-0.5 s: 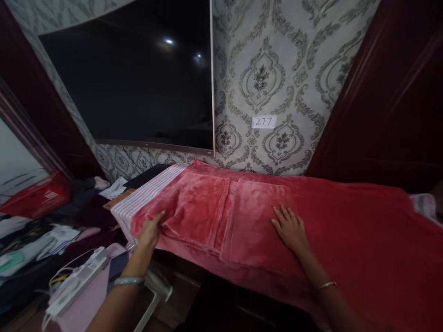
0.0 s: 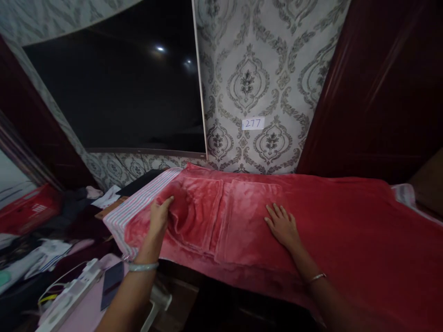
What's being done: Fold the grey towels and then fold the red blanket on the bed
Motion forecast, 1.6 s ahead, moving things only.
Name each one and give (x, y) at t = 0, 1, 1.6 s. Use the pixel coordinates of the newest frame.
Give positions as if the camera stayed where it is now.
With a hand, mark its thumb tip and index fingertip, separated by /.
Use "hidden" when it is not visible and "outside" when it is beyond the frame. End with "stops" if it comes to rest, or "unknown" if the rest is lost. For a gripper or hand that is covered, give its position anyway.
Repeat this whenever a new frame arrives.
red fleece blanket: (223, 221) (239, 213) (249, 215)
left hand: (176, 196)/(173, 194) (258, 240)/(266, 236) (279, 252)/(287, 243)
right hand: (267, 218)/(267, 206) (268, 197)/(268, 183) (282, 205)/(283, 195)

